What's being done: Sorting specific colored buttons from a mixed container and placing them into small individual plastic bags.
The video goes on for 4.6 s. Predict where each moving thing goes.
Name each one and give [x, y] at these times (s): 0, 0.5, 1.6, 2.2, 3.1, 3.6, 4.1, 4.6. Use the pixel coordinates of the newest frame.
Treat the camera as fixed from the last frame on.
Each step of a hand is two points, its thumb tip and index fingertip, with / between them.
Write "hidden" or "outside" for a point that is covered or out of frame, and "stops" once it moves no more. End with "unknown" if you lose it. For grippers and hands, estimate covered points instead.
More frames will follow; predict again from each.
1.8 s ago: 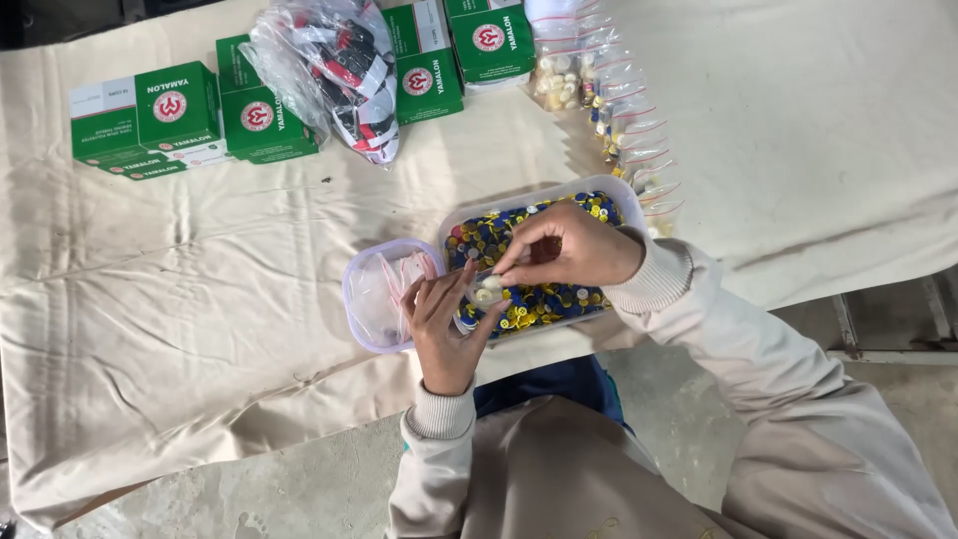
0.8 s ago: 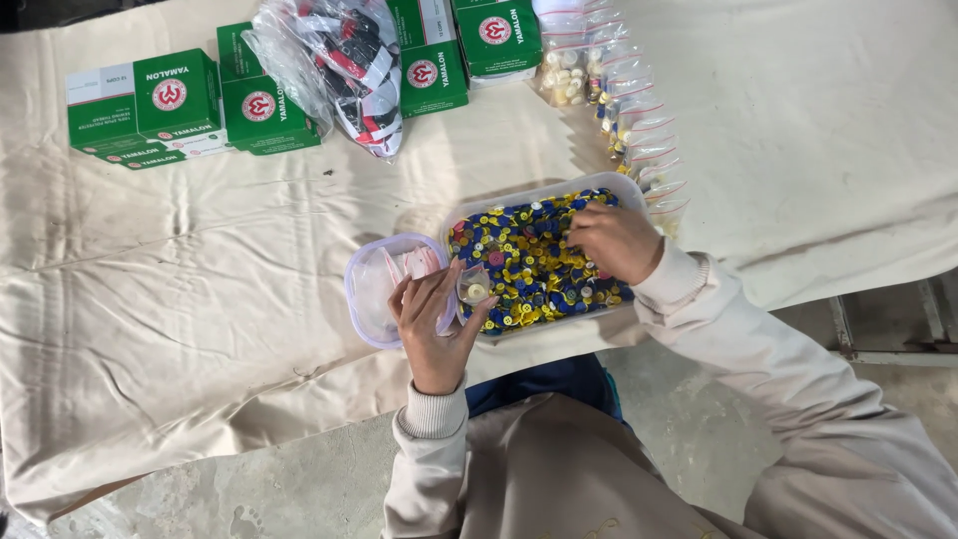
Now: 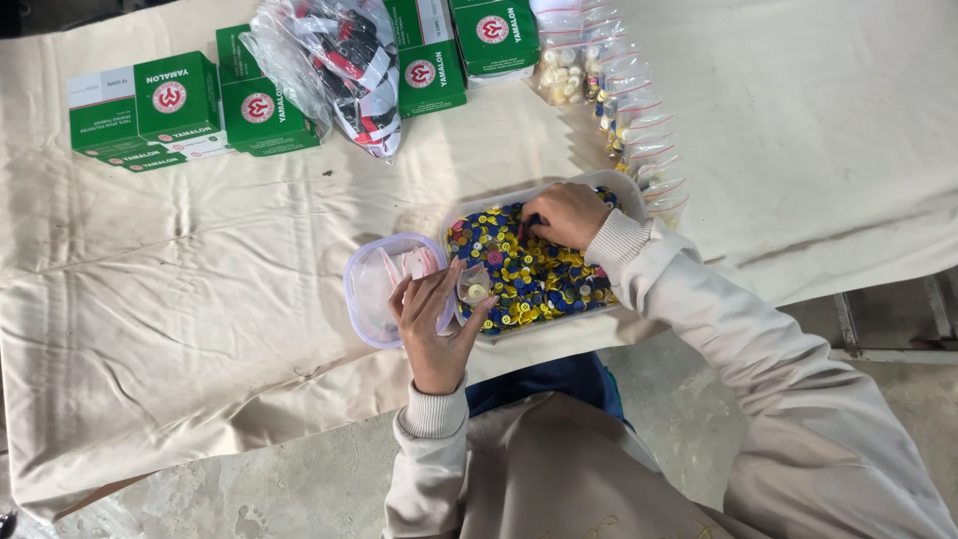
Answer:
small clear zip bag of white buttons: [474, 287] [475, 287] [497, 280] [473, 287] stops
left hand: [494, 297]/[458, 261] [496, 296]/[460, 260] [519, 290]/[487, 257] [495, 296]/[458, 261] [489, 299]/[452, 264] [490, 298]/[452, 265] [486, 295]/[451, 262] [492, 297]/[459, 265]
right hand: [531, 228]/[528, 226] [561, 241]/[558, 235] [498, 279]/[501, 264] [537, 301]/[519, 297] [613, 267]/[603, 260] [594, 295]/[584, 300] [595, 267]/[584, 267] [576, 277]/[571, 272]

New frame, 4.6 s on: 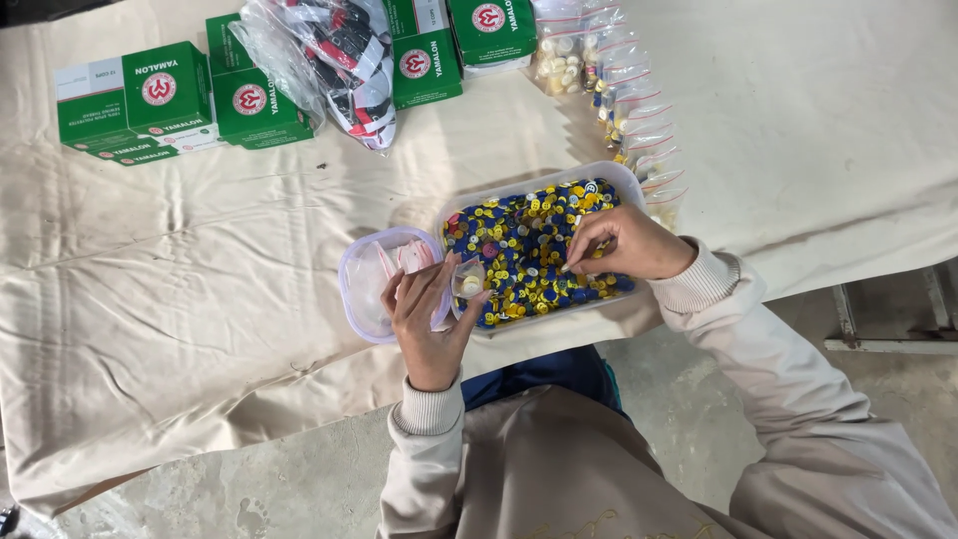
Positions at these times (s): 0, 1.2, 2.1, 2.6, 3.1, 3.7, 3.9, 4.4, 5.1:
small clear zip bag of white buttons: [470, 281] [455, 278] [449, 280] [453, 280] [467, 280] [490, 277] [485, 281] [476, 277] [478, 275]
left hand: [488, 291]/[454, 258] [477, 288]/[437, 254] [468, 293]/[427, 257] [475, 292]/[435, 257] [488, 293]/[450, 254] [510, 286]/[479, 252] [505, 290]/[472, 256] [498, 286]/[463, 252] [500, 283]/[464, 249]
right hand: [573, 270]/[568, 265] [499, 316]/[486, 312] [589, 224]/[583, 216] [528, 276]/[531, 270] [521, 275]/[518, 268] [507, 275]/[505, 265] [518, 250]/[518, 248] [516, 289]/[518, 286] [519, 238]/[519, 235]

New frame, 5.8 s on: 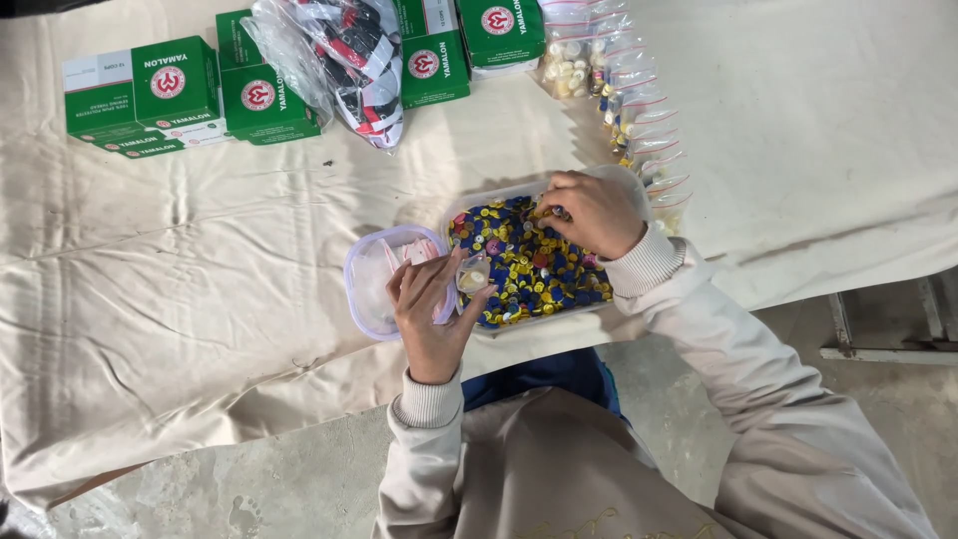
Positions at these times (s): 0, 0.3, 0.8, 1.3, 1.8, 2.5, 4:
small clear zip bag of white buttons: [473, 277] [476, 278] [484, 275] [470, 277] [464, 274] [461, 276] [498, 271]
left hand: [492, 285]/[460, 252] [497, 286]/[464, 251] [505, 282]/[473, 247] [489, 285]/[455, 251] [485, 283]/[449, 251] [482, 283]/[448, 251] [519, 282]/[490, 247]
right hand: [546, 221]/[544, 215] [545, 224]/[548, 221] [498, 260]/[492, 240] [561, 293]/[556, 281] [565, 246]/[559, 240] [517, 295]/[510, 284] [549, 254]/[546, 242]

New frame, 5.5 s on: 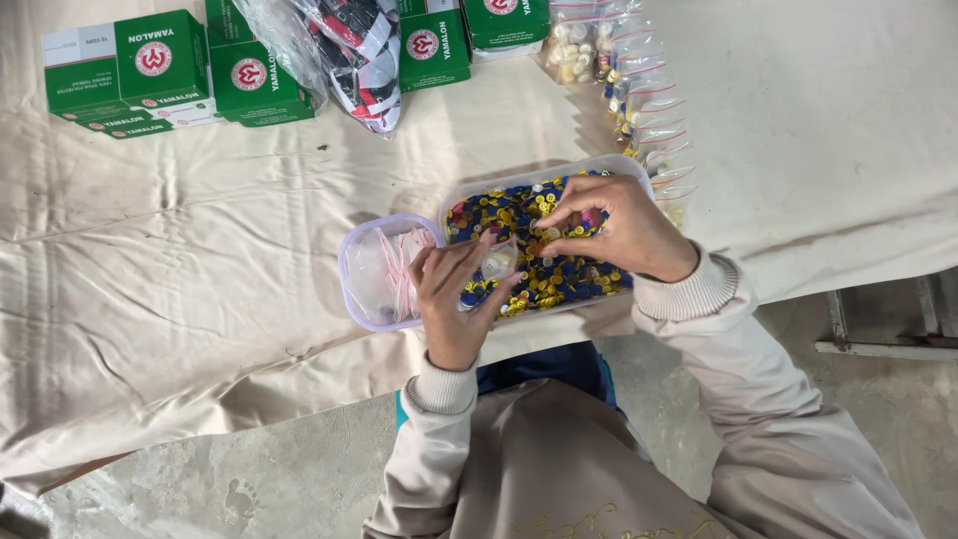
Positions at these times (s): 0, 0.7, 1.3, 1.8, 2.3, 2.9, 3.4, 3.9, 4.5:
small clear zip bag of white buttons: [498, 260] [460, 265] [459, 263] [463, 265] [471, 265] [472, 265] [494, 262] [481, 263] [492, 263]
left hand: [520, 270]/[490, 232] [483, 274]/[443, 237] [483, 271]/[443, 239] [486, 273]/[449, 238] [492, 274]/[456, 238] [494, 276]/[461, 240] [515, 273]/[483, 235] [504, 273]/[469, 238] [515, 271]/[482, 233]
right hand: [541, 249]/[538, 227] [528, 266]/[520, 263] [549, 251]/[550, 250] [515, 258]/[522, 253] [539, 246]/[537, 241] [520, 254]/[522, 238] [507, 271]/[491, 230] [539, 246]/[544, 244] [526, 253]/[524, 241]

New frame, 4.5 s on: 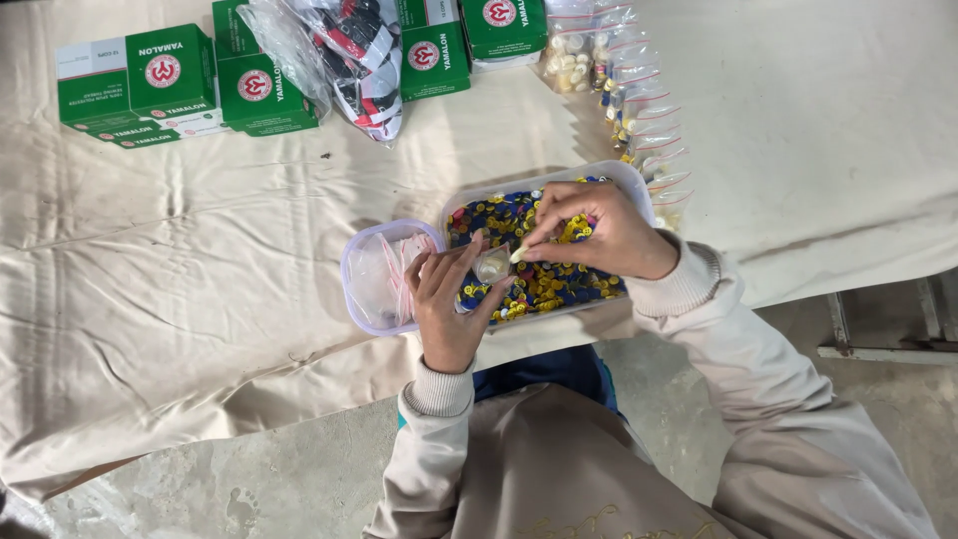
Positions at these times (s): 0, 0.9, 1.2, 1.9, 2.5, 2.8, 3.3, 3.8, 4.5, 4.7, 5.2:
small clear zip bag of white buttons: [491, 265] [478, 265] [481, 267] [485, 266] [472, 266] [472, 266] [480, 264] [481, 267] [468, 271] [473, 271] [521, 252]
white button: hidden hidden hidden hidden hidden hidden [525, 225] [501, 259] hidden hidden hidden
left hand: [513, 273]/[481, 236] [499, 275]/[467, 240] [502, 276]/[470, 241] [507, 275]/[477, 242] [493, 275]/[460, 244] [495, 276]/[460, 243] [501, 276]/[469, 241] [503, 275]/[470, 241] [487, 282]/[449, 243] [496, 280]/[458, 244] [538, 257]/[488, 196]
right hand: [523, 255]/[521, 243] [522, 246]/[529, 239] [520, 243]/[529, 243] [513, 250]/[513, 250] [495, 252]/[510, 257] [494, 254]/[513, 257] [526, 226]/[524, 206] [514, 217]/[511, 206] [509, 265]/[519, 259] [509, 244]/[508, 240] [527, 232]/[526, 232]

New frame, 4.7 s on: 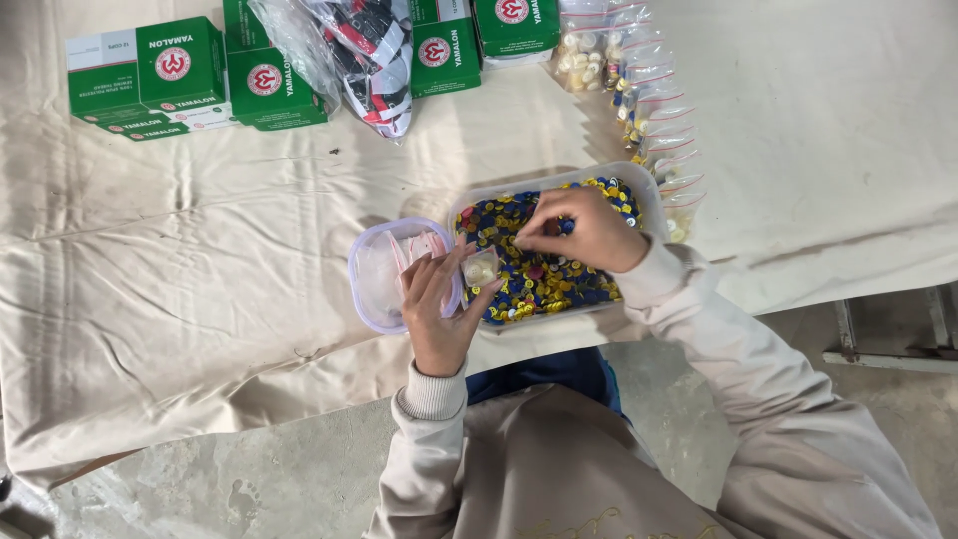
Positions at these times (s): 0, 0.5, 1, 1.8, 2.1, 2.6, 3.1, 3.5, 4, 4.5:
small clear zip bag of white buttons: [481, 269] [531, 253] [561, 215] [567, 226] [568, 227] [574, 223] [586, 95] [590, 64] stops
left hand: [503, 279]/[466, 242] [547, 257]/[498, 195] [586, 224]/[563, 233] [562, 223]/[573, 210] [564, 219]/[578, 214] [575, 194]/[550, 137] [577, 202]/[526, 123] [436, 248]/[425, 213] [368, 270]/[367, 261] [381, 254]/[388, 256]
right hand: [517, 243]/[516, 239] [537, 231]/[535, 231] [576, 194]/[577, 189] [580, 191]/[575, 169] [578, 186]/[576, 186] [573, 169]/[571, 165] [591, 72]/[595, 61] [606, 54]/[601, 49] [612, 49]/[604, 36] [581, 175]/[570, 139]

